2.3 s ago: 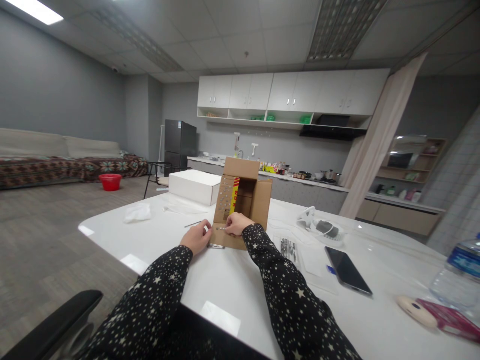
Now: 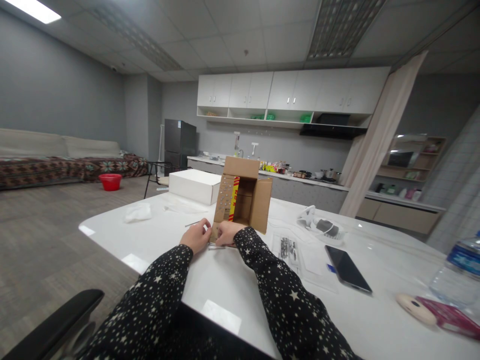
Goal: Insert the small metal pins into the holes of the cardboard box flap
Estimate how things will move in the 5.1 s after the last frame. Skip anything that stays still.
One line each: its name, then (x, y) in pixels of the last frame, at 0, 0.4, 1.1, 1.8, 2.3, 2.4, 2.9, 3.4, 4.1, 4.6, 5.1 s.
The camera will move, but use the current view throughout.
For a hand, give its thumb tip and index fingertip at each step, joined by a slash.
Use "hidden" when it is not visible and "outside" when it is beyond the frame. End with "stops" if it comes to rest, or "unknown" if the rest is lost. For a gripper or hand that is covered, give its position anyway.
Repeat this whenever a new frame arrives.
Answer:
thin metal pin: (217, 238) (225, 228) (228, 225) (228, 225) (227, 228) (227, 228) (228, 229) (228, 230) (228, 230) hidden hidden
right hand: (218, 246)/(222, 244) (226, 233)/(228, 232) (232, 227)/(230, 226) (232, 226)/(230, 225) (228, 229)/(229, 233) (227, 228)/(230, 234) (229, 232)/(229, 232) (229, 233)/(233, 231) (231, 233)/(233, 235) (231, 234)/(230, 235) (223, 247)/(220, 248)

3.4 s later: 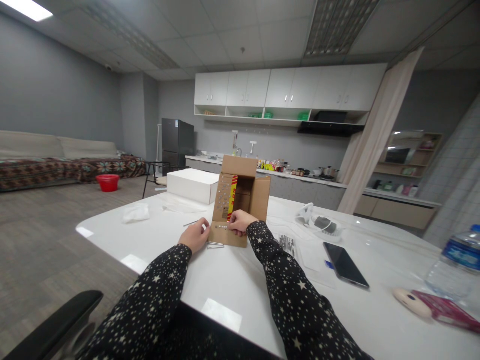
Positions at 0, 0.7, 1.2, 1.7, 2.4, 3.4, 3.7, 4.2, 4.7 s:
thin metal pin: (215, 247) (215, 247) (215, 247) (215, 247) (214, 245) (229, 222) (230, 221) (229, 223) (229, 226)
right hand: (228, 230)/(231, 228) (229, 230)/(232, 232) (229, 231)/(228, 232) (222, 245)/(218, 245) (216, 251)/(221, 249) (231, 224)/(232, 222) (233, 222)/(233, 221) (232, 224)/(230, 224) (229, 225)/(231, 228)

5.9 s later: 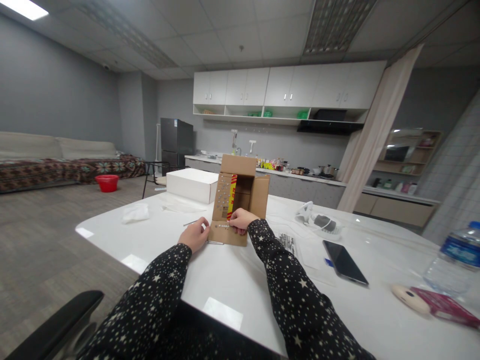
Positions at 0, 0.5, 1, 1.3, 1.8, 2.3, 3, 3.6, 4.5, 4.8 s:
thin metal pin: (216, 243) (216, 243) (216, 243) (216, 242) (216, 243) (218, 237) (231, 222) (231, 223) (231, 226) (231, 227)
right hand: (229, 225)/(232, 229) (228, 227)/(232, 231) (222, 238)/(219, 239) (221, 243)/(215, 243) (218, 251)/(223, 249) (220, 242)/(224, 241) (231, 223)/(233, 222) (232, 224)/(232, 225) (229, 226)/(233, 228) (230, 229)/(233, 228)

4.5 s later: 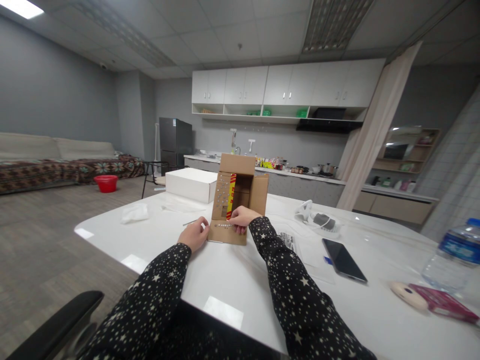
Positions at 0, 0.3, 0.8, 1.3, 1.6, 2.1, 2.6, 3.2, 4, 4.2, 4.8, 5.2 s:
thin metal pin: (215, 241) (215, 241) (215, 241) (215, 241) (215, 241) (215, 241) (215, 241) (214, 241) (227, 221) (230, 219) stops
right hand: (228, 225)/(232, 226) (229, 227)/(233, 226) (234, 228)/(234, 227) (231, 227)/(235, 229) (232, 227)/(235, 229) (226, 234)/(224, 233) (221, 245)/(221, 246) (216, 250)/(222, 246) (228, 223)/(233, 223) (230, 221)/(235, 221) stops

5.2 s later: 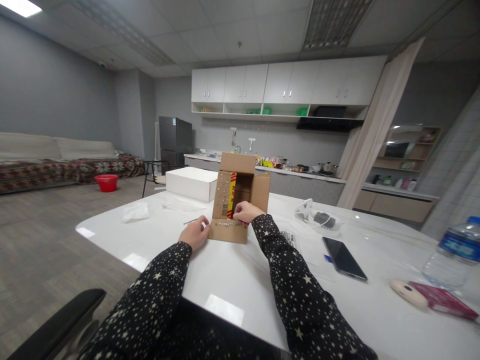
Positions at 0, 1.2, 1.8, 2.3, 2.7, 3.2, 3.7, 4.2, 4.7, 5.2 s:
right hand: (234, 219)/(236, 218) (237, 214)/(237, 216) (236, 222)/(236, 222) (237, 226)/(237, 225) (232, 226)/(238, 227) (232, 225)/(238, 228) (227, 224)/(235, 228) (228, 227)/(226, 227) (223, 228)/(222, 223) (221, 225)/(222, 221)

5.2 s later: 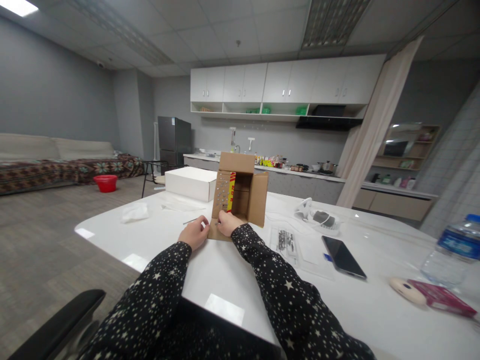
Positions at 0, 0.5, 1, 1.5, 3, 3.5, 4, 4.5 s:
thin metal pin: (217, 223) (217, 223) (214, 222) (210, 224) (210, 240) (211, 245) stops
right hand: (219, 226)/(220, 222) (219, 224)/(220, 220) (216, 224)/(218, 220) (211, 221)/(213, 221) (222, 248)/(219, 250) (221, 249)/(219, 250) (223, 230)/(223, 228) (223, 226)/(223, 224)

